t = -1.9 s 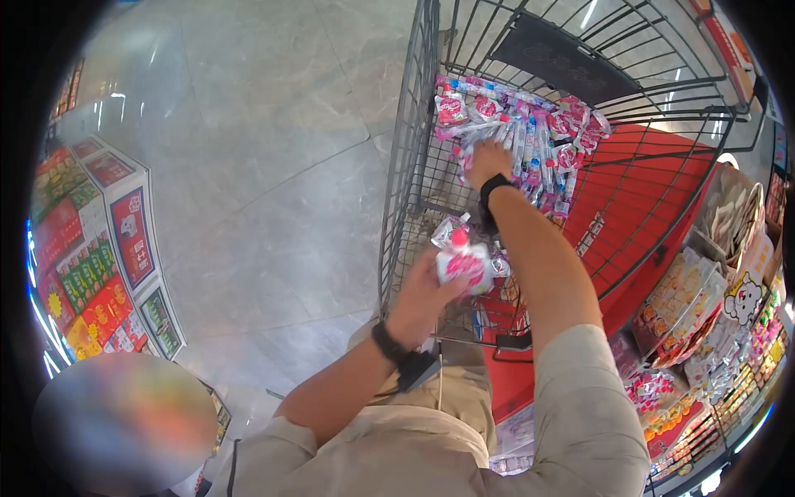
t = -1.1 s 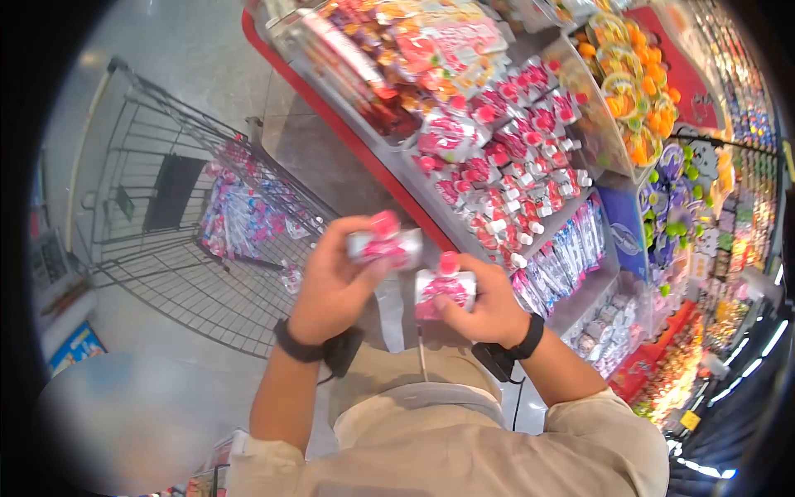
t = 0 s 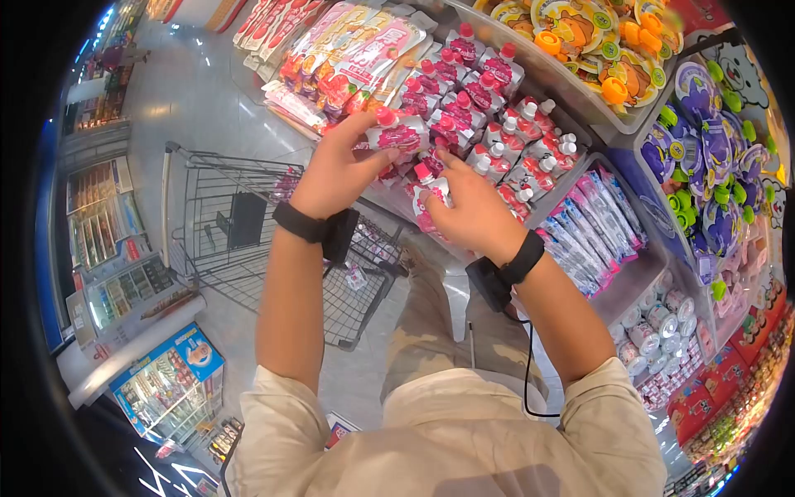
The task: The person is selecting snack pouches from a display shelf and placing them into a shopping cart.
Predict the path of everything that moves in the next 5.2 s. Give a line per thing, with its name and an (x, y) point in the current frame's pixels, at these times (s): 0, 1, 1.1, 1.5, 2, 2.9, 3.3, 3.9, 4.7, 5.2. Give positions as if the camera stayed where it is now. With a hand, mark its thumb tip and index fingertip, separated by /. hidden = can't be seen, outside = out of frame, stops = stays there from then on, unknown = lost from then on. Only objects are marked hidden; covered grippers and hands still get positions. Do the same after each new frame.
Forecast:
pink and white spouted pouch: (396, 134) (380, 141) (378, 142) (372, 144) stops
pink and white spouted pouch: (430, 199) (441, 230) (446, 223) (406, 232) (423, 174) stops
left hand: (392, 155)/(389, 127) (413, 146)/(419, 134) (408, 152)/(416, 135) (408, 237)/(407, 210) (410, 176)/(413, 165) (424, 218)/(421, 199) (430, 222)/(424, 217) (309, 304)/(308, 312) (293, 335)/(293, 338) (303, 287)/(303, 282)
right hand: (428, 195)/(442, 186) (439, 230)/(453, 212) (443, 231)/(455, 207) (412, 249)/(416, 218) (428, 179)/(438, 176) (451, 170)/(459, 164) (451, 173)/(453, 163) (285, 292)/(278, 275) (297, 204)/(299, 196) (301, 294)/(301, 290)

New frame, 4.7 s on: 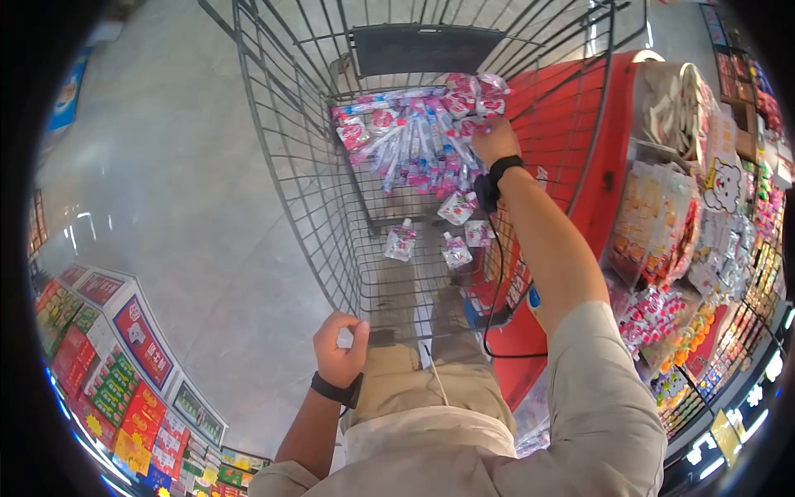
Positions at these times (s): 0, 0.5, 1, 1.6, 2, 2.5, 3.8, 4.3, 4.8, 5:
pink and white spouted pouch: hidden hidden hidden (435, 88) (435, 81) (482, 198) (626, 378) (624, 332) hidden hidden
left hand: (364, 323)/(358, 327) (453, 275)/(449, 262) (462, 87)/(467, 85) (454, 102)/(432, 91) (455, 87)/(434, 93) (476, 209)/(471, 198) (627, 373)/(632, 362) (618, 334)/(629, 329) (615, 352)/(617, 343) (576, 372)/(580, 364)
right hand: (478, 130)/(484, 125) (507, 322)/(508, 316) (509, 393)/(507, 387) (503, 401)/(501, 398) (492, 397)/(490, 396) (525, 378)/(524, 374) (616, 394)/(630, 376) (580, 431)/(582, 421) (576, 445)/(579, 435) (584, 449)/(588, 438)

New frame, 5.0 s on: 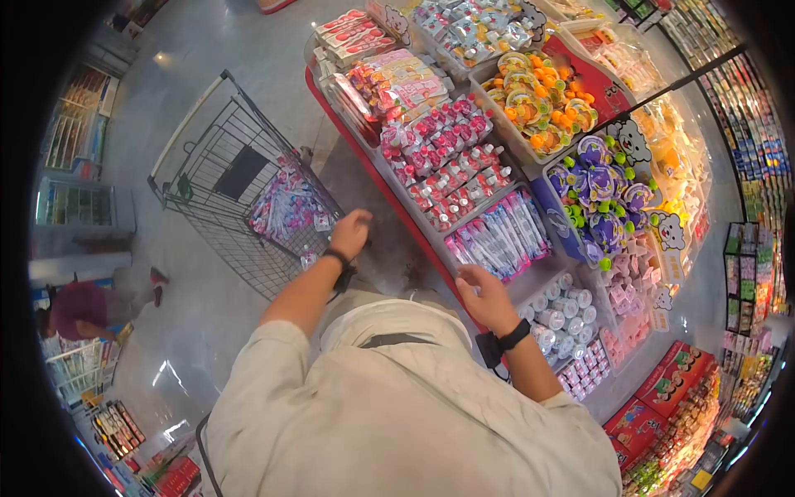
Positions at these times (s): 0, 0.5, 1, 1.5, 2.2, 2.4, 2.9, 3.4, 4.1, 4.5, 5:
pink and white spouted pouch: (395, 137) (395, 137) (395, 137) (398, 132) (442, 152) (417, 149) (391, 145) (390, 148) (394, 142) (403, 141) (398, 145)
left hand: (364, 224)/(367, 218) (283, 295)/(286, 286) (282, 244)/(284, 241) (284, 275)/(287, 273) (389, 163)/(394, 156) (379, 167)/(386, 162) (384, 158)/(384, 148) (383, 158)/(382, 151) (390, 156)/(388, 138) (404, 154)/(398, 135) (348, 198)/(341, 183)
right hand: (460, 283)/(460, 269) (369, 280)/(368, 267) (368, 226)/(379, 225) (392, 134)/(402, 115) (444, 150)/(453, 144) (423, 151)/(431, 147) (392, 139)/(397, 135) (392, 147)/(398, 142) (398, 149)/(409, 145) (442, 192)/(449, 185) (411, 227)/(412, 224)

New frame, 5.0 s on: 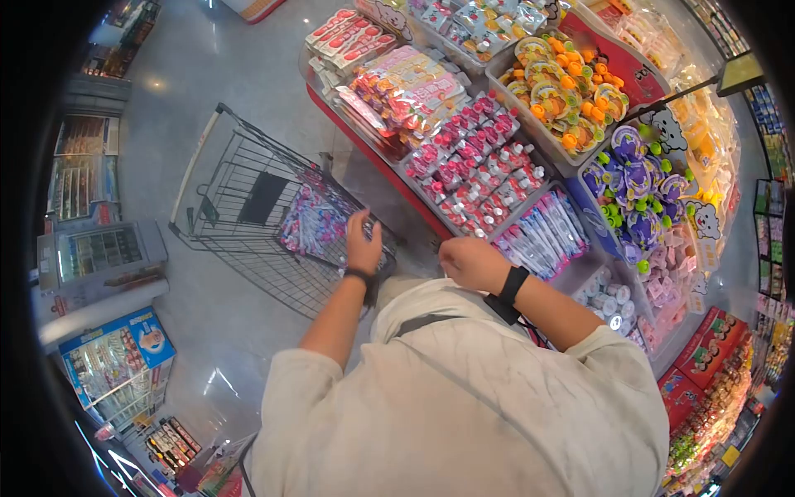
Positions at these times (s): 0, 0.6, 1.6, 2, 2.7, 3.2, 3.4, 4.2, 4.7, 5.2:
pink and white spouted pouch: hidden hidden (309, 201) (315, 251) (314, 283) (315, 286) (320, 265) (396, 234) (370, 272) (354, 289)
pink and white spouted pouch: hidden hidden hidden (287, 213) (306, 203) (309, 247) (357, 252) (471, 273) (522, 125) (495, 110)
left hand: (377, 226)/(368, 211) (315, 288)/(308, 284) (304, 265)/(303, 261) (308, 248)/(312, 241) (307, 278)/(318, 269) (307, 284)/(312, 280) (308, 264)/(315, 259) (380, 225)/(400, 224) (360, 268)/(373, 264) (344, 286)/(353, 281)
right hand: (448, 260)/(449, 255) (353, 280)/(356, 278) (309, 207)/(311, 199) (300, 231)/(303, 234) (324, 210)/(316, 193) (326, 255)/(321, 241) (372, 267)/(367, 244) (468, 284)/(458, 260) (516, 128)/(529, 113) (504, 113)/(509, 108)

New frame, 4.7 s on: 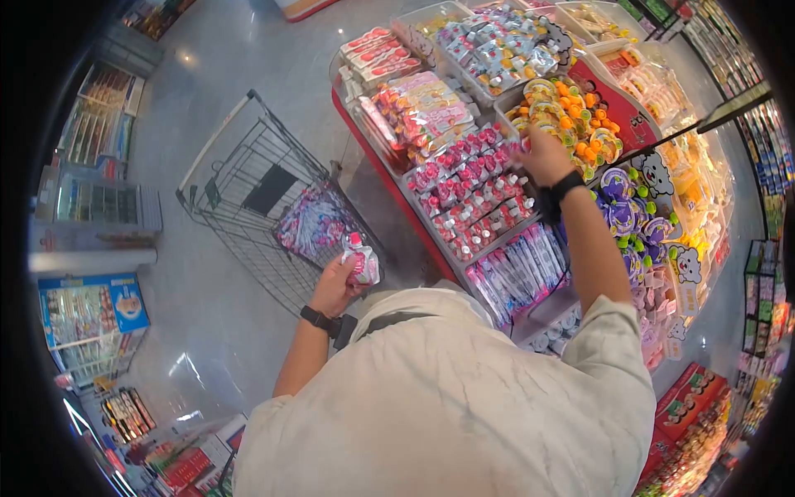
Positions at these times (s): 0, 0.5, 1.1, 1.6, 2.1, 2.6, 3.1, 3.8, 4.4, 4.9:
pink and white spouted pouch: (360, 262) (341, 278) (352, 262) (408, 239) (492, 117) (488, 128) (489, 131) hidden hidden hidden
pink and white spouted pouch: (515, 150) (496, 138) (498, 138) hidden hidden hidden hidden hidden hidden hidden
left hand: (351, 256)/(364, 256) (333, 273)/(342, 270) (344, 256)/(355, 254) (411, 240)/(407, 220) (354, 255)/(344, 227) (318, 311)/(314, 302) (322, 301)/(320, 294) (317, 290)/(320, 289) (333, 302)/(337, 301) (333, 301)/(337, 299)
right hand: (511, 155)/(525, 144) (505, 144)/(510, 140) (506, 140)/(511, 137) (421, 237)/(420, 235) (494, 117)/(503, 116) (494, 119)/(494, 116) (498, 123)/(500, 123) (517, 191)/(531, 185) (515, 164)/(525, 160) (507, 156)/(508, 151)

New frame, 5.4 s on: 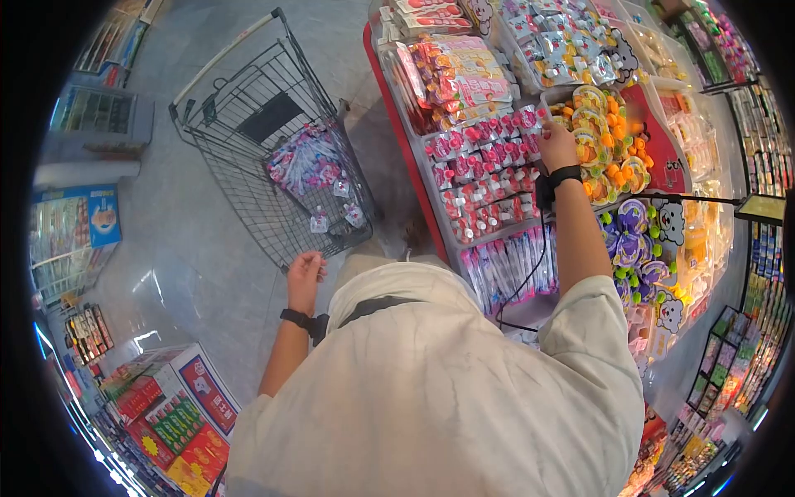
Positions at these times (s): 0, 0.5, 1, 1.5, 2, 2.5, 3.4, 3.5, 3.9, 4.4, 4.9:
pink and white spouted pouch: hidden hidden hidden hidden (331, 173) (331, 173) (302, 204) (305, 210) (352, 237) (447, 233) (537, 125)
pink and white spouted pouch: hidden hidden hidden hidden hidden (286, 160) (294, 163) (294, 172) (296, 206) (335, 227) (318, 235)
left hand: (317, 257)/(320, 255) (321, 260)/(325, 258) (322, 257)/(325, 256) (314, 260)/(318, 259) (305, 224)/(308, 225) (296, 189)/(289, 191) (296, 167)/(291, 158) (298, 173)/(293, 166) (296, 206)/(311, 199) (312, 213)/(350, 207) (292, 229)/(329, 217)
right hand: (538, 133)/(543, 126) (537, 135)/(541, 125) (519, 131)/(521, 105) (500, 135)/(509, 106) (357, 246)/(356, 242) (319, 185)/(326, 170) (301, 204)/(304, 198) (305, 209)/(306, 201) (360, 237)/(354, 220) (464, 228)/(463, 220) (537, 130)/(545, 131)

